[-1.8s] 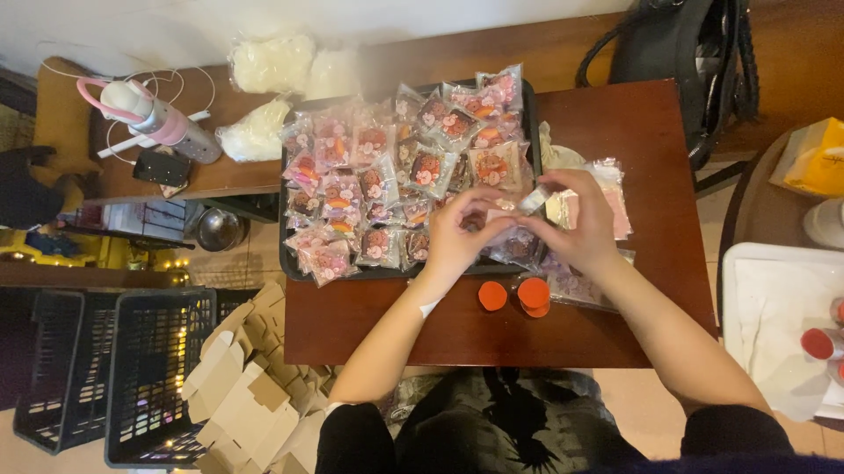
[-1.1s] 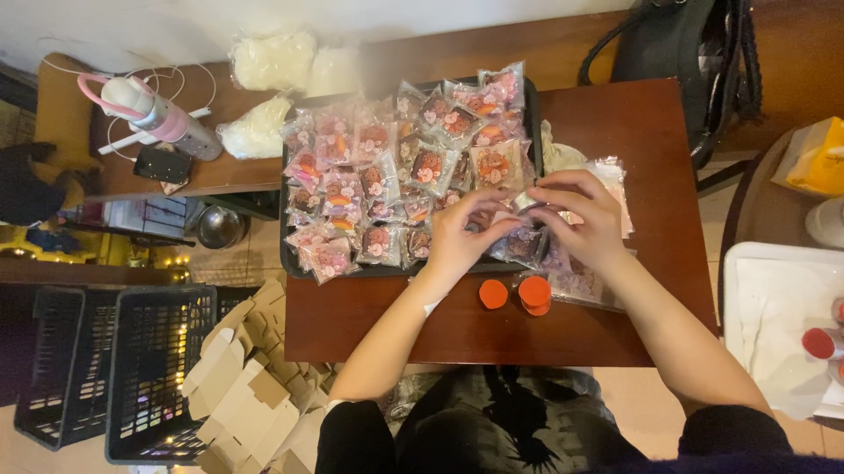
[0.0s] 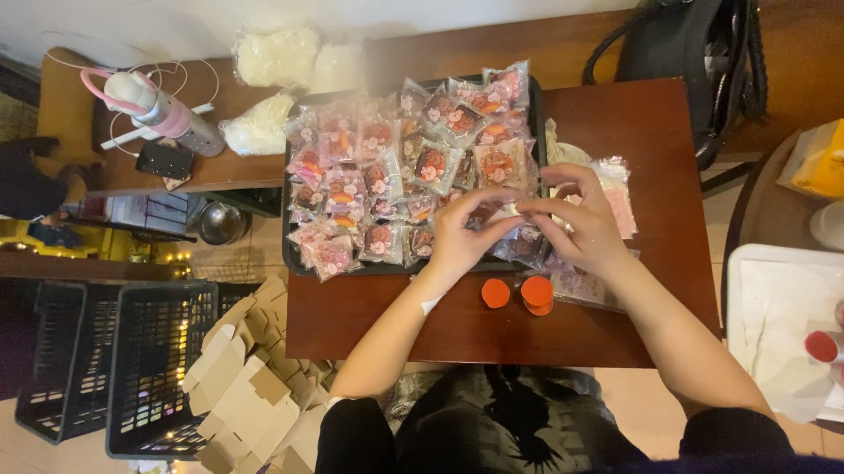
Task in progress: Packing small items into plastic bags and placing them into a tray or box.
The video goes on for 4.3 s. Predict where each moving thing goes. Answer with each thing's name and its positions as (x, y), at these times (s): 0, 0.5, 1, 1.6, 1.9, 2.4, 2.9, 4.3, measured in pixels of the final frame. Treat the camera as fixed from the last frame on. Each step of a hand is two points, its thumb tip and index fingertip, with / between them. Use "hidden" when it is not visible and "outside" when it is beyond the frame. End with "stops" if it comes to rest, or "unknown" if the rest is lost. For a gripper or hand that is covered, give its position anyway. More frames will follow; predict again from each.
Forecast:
small pink patterned plastic bag: (505, 219) (505, 221) (507, 223) (521, 210) stops
left hand: (519, 220)/(512, 192) (516, 221)/(515, 194) (512, 217)/(510, 182) (506, 208)/(508, 186) (502, 206)/(501, 193) (498, 201)/(498, 195) (493, 203)/(497, 186) (500, 207)/(496, 175)
right hand: (535, 219)/(525, 206) (519, 231)/(514, 208) (521, 226)/(524, 210) (538, 207)/(562, 170) (545, 196)/(550, 183) (545, 193)/(547, 171) (542, 195)/(540, 189) (547, 196)/(549, 176)

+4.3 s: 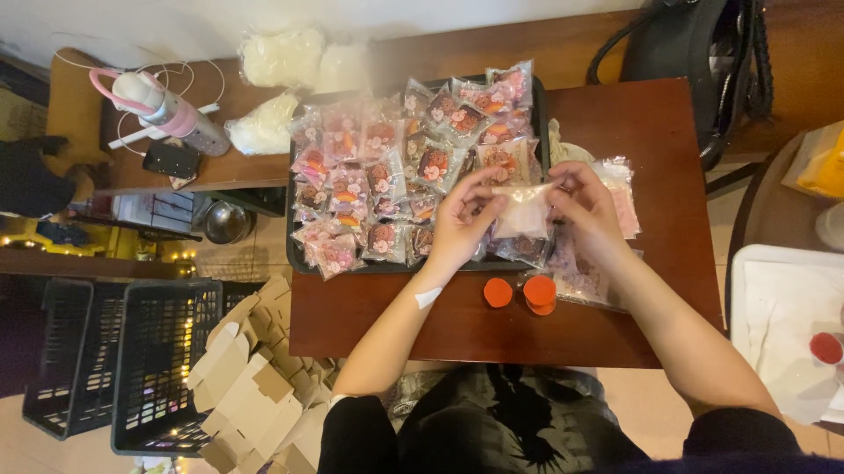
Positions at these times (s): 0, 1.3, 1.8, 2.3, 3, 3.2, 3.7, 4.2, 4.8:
small pink patterned plastic bag: (522, 211) (416, 145) (413, 151) stops
small pink patterned plastic bag: hidden hidden hidden (592, 201) (602, 167) (616, 156) (632, 144) (493, 196) (478, 211)
left hand: (503, 206)/(499, 174) (443, 167)/(428, 149) (489, 188)/(476, 164) (544, 234)/(561, 220) (598, 258)/(570, 217) (597, 259)/(569, 221) (606, 252)/(580, 208) (482, 185)/(483, 156) (483, 202)/(447, 149)
right hand: (550, 195)/(553, 175) (586, 237)/(581, 204) (591, 218)/(584, 202) (593, 191)/(596, 166) (626, 141)/(629, 138) (643, 137)/(642, 135) (650, 139)/(646, 138) (486, 246)/(489, 233) (533, 295)/(522, 276)

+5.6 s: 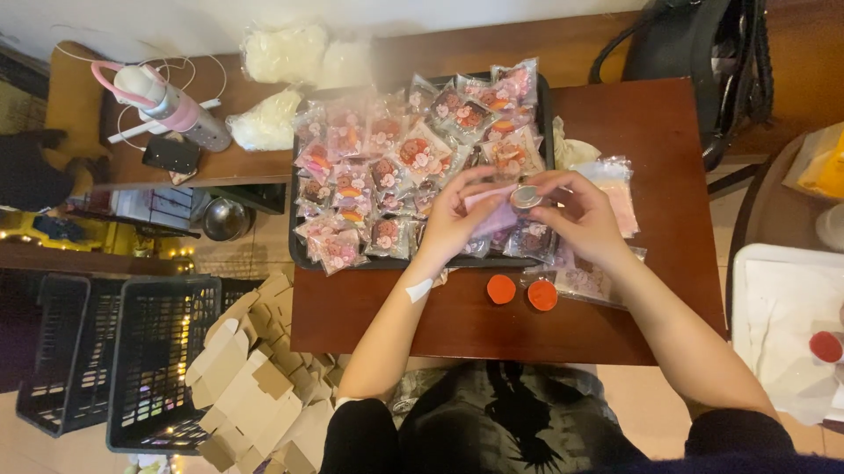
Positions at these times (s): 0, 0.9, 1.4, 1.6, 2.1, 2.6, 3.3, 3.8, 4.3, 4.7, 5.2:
red tealight candle: (526, 198) (506, 206) (499, 192) hidden hidden hidden hidden (498, 178) (501, 183) (510, 177) (509, 182)
small pink patterned plastic bag: (491, 208) (489, 185) (482, 212) hidden hidden hidden (481, 212) (475, 198) (475, 199) (481, 184) (483, 205)
crumpled off-white tissue: (574, 153) (565, 145) (520, 189) (502, 203) (512, 228) (508, 228) (515, 221) (551, 212) (527, 211) (544, 199) (548, 204)
left hand: (499, 204)/(489, 164) (514, 227)/(505, 193) (497, 203)/(501, 187) (485, 201)/(489, 191) (497, 208)/(501, 202) (501, 205)/(500, 188) (507, 212)/(504, 188) (492, 196)/(487, 170) (496, 196)/(491, 173) (481, 186)/(464, 149) (483, 190)/(429, 139)
right hand: (536, 214)/(541, 194) (571, 151)/(570, 127) (536, 184)/(541, 170) (492, 221)/(503, 177) (494, 231)/(497, 199) (490, 233)/(489, 192) (497, 225)/(500, 185) (541, 202)/(549, 201) (503, 208)/(517, 191) (524, 190)/(531, 169) (525, 191)/(530, 171)

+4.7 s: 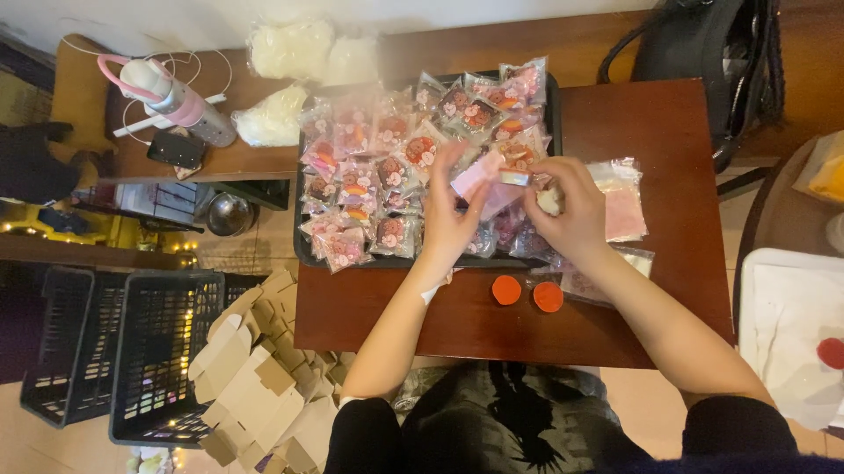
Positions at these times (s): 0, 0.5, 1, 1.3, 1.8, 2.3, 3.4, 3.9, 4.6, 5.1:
small pink patterned plastic bag: (485, 183) (487, 204) (498, 218) (494, 220) (486, 206) (490, 208) (489, 207) (487, 204) (499, 202) (503, 199)
crumpled off-white tissue: (549, 199) (553, 203) (549, 207) (545, 208) (548, 204) (544, 208) (535, 220) (540, 225) (552, 191) (555, 184)
left hand: (486, 185)/(469, 147) (488, 188)/(434, 137) (508, 207)/(463, 142) (510, 209)/(469, 141) (498, 201)/(472, 146) (502, 205)/(485, 154) (506, 209)/(492, 156) (503, 209)/(491, 157) (499, 200)/(480, 152) (476, 183)/(481, 161)
right hand: (528, 189)/(536, 168) (529, 191)/(535, 170) (520, 197)/(528, 175) (517, 200)/(520, 177) (524, 194)/(524, 170) (519, 199)/(517, 173) (511, 208)/(504, 194) (514, 211)/(510, 195) (521, 192)/(519, 181) (524, 186)/(526, 180)

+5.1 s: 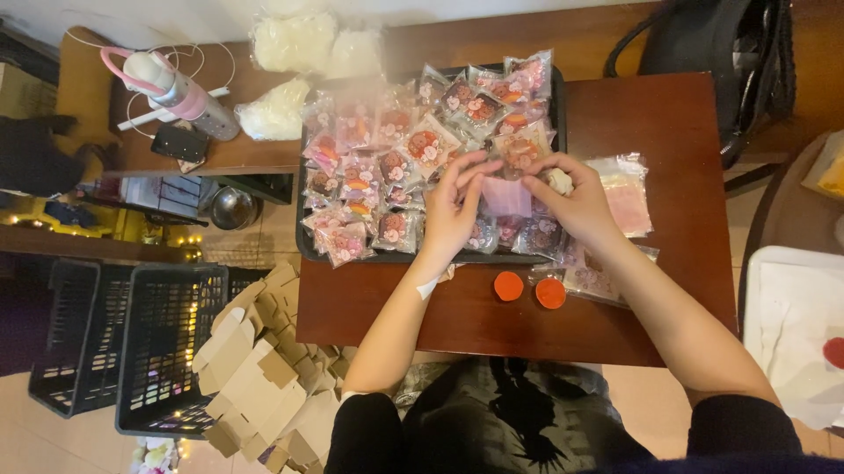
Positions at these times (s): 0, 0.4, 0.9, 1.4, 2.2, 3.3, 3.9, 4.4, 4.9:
crumpled off-white tissue: (559, 180) (564, 176) (570, 172) (569, 168) (571, 165) (594, 156) (599, 169) (586, 204) (543, 195)
red tealight candle: (508, 286) (508, 286) (508, 286) (508, 286) (508, 286) (508, 286) (508, 286) (513, 293) (526, 206)
left hand: (479, 178)/(484, 156) (488, 183)/(488, 165) (492, 187)/(497, 162) (488, 187)/(497, 174) (486, 187)/(495, 175) (470, 183)/(469, 156) (520, 221)/(529, 207) (508, 309)/(508, 273) (528, 230)/(517, 189)
right hand: (527, 182)/(529, 176) (533, 176)/(527, 162) (537, 176)/(534, 173) (537, 175)/(531, 172) (541, 166)/(532, 174) (564, 146)/(560, 150) (611, 160)/(593, 161) (598, 178)/(591, 171) (544, 202)/(534, 183)

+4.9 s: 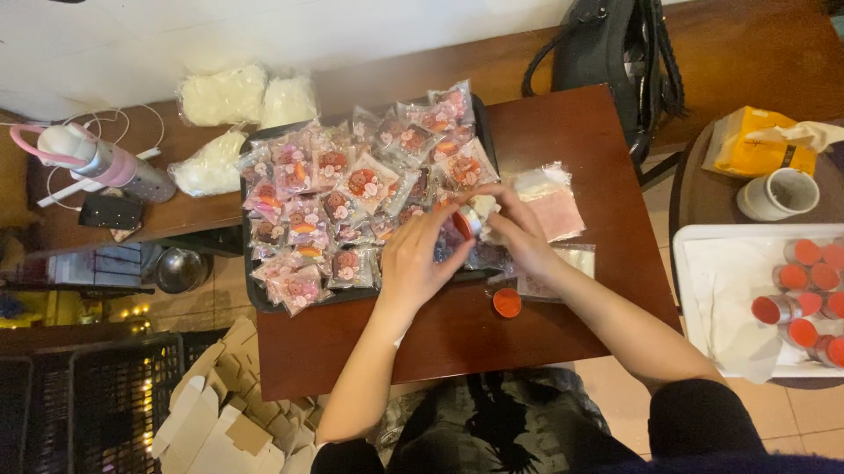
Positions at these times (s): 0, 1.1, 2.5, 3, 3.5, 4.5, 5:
crumpled off-white tissue: (484, 209) (481, 219) hidden hidden (572, 177) (563, 200) hidden
red tealight candle: (466, 224) hidden (525, 246) (527, 252) (526, 251) (523, 240) hidden
small pink patterned plastic bag: hidden hidden (524, 212) (516, 197) (531, 183) (541, 188) (514, 213)
left hand: (473, 245)/(455, 208) (479, 241)/(454, 212) (522, 262)/(517, 232) (536, 266)/(523, 225) (535, 260)/(522, 228) (538, 253)/(524, 211) (483, 194)/(503, 165)
right hand: (486, 216)/(474, 199) (477, 223)/(460, 205) (526, 213)/(528, 207) (521, 191)/(526, 182) (544, 165)/(557, 164) (535, 172)/(542, 175) (507, 216)/(512, 202)

